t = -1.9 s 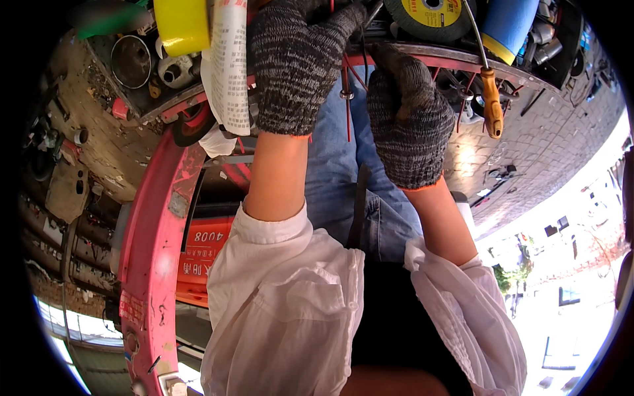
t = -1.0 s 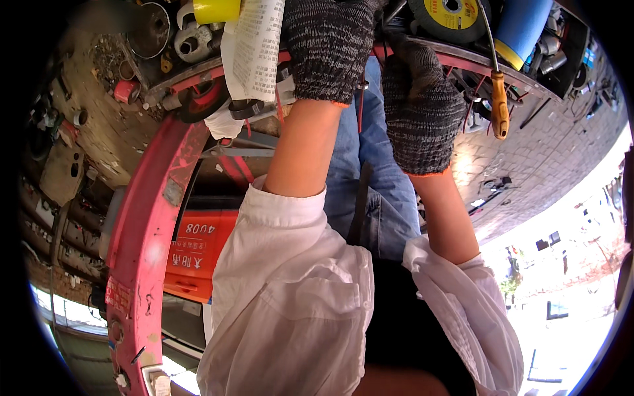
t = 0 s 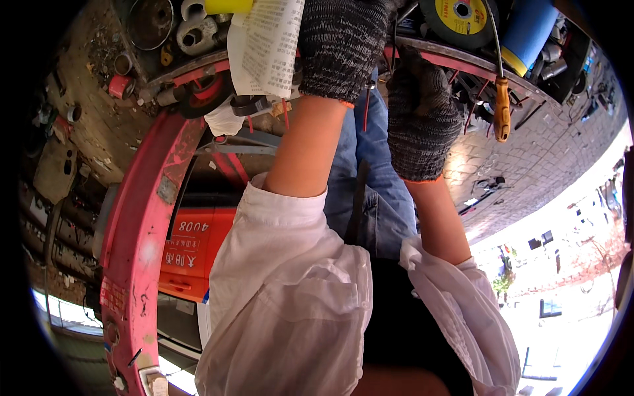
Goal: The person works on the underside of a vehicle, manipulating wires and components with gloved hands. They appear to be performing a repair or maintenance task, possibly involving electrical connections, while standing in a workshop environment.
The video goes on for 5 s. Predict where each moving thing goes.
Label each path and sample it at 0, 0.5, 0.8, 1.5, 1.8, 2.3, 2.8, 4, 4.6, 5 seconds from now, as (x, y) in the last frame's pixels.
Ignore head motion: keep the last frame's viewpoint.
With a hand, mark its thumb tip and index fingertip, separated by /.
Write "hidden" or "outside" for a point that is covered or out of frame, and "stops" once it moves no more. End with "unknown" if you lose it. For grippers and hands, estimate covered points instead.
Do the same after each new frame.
left hand: outside (407, 10)/outside outside stops
right hand: (401, 76)/(403, 47) (391, 72)/(394, 44) (396, 70)/(399, 40) (406, 62)/(409, 35) (408, 61)/(409, 35) (408, 63)/(408, 36) (405, 57)/(404, 32) (408, 72)/(409, 50) (408, 72)/(407, 49) (399, 81)/(403, 55)

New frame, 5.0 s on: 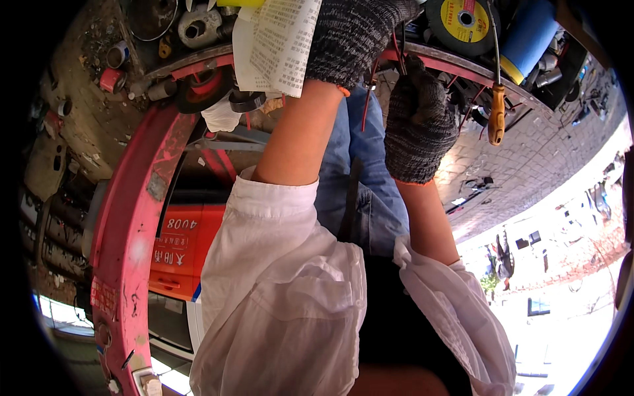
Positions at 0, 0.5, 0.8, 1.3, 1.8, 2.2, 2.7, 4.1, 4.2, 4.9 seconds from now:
red and black wires: (400, 48) (405, 39) (407, 49) (410, 46) (415, 50) (413, 49) (413, 53) (414, 52) stops
left hand: (415, 6)/outside outside (422, 14)/outside (420, 3)/outside (424, 3)/outside (425, 21)/(409, 3) (422, 26)/(412, 7) (419, 22)/(411, 3) stops
right hand: (400, 84)/(406, 59) (411, 72)/(416, 50) (409, 75)/(413, 47) (407, 67)/(415, 38) (415, 75)/(420, 49) (416, 74)/(419, 50) (431, 77)/(430, 48) (421, 77)/(424, 50) (420, 80)/(422, 51) (427, 91)/(430, 69)

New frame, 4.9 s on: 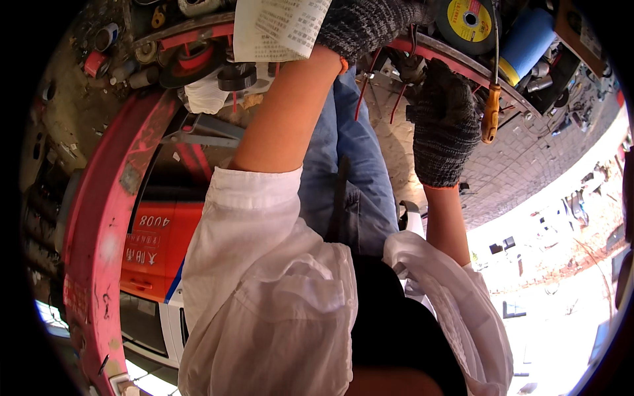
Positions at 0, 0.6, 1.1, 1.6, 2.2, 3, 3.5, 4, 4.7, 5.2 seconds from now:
red and black wires: (413, 40) (414, 34) (413, 33) (411, 33) (412, 32) (404, 31) (400, 32) (403, 37) (403, 33) (401, 31)
left hand: (424, 12)/outside (424, 4)/outside (421, 2)/outside (420, 2)/outside (421, 4)/outside (423, 11)/outside (416, 11)/(405, 1) (421, 10)/outside (422, 13)/(417, 1) (408, 6)/outside
right hand: (424, 84)/(429, 62) (422, 65)/(426, 36) (423, 61)/(427, 34) (407, 65)/(418, 43) (404, 71)/(417, 46) (422, 80)/(427, 55) (406, 57)/(409, 29) (410, 55)/(411, 27) (408, 65)/(414, 40) (405, 52)/(407, 31)

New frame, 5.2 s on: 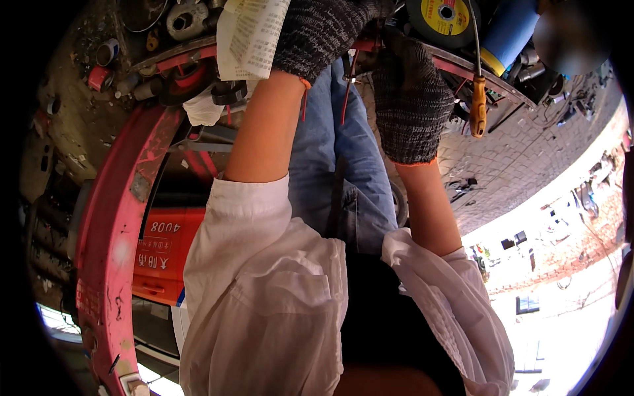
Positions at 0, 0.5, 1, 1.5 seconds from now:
right hand: (383, 54)/(383, 34) (370, 72)/(370, 50) (373, 58)/(382, 29) (371, 52)/(372, 33)

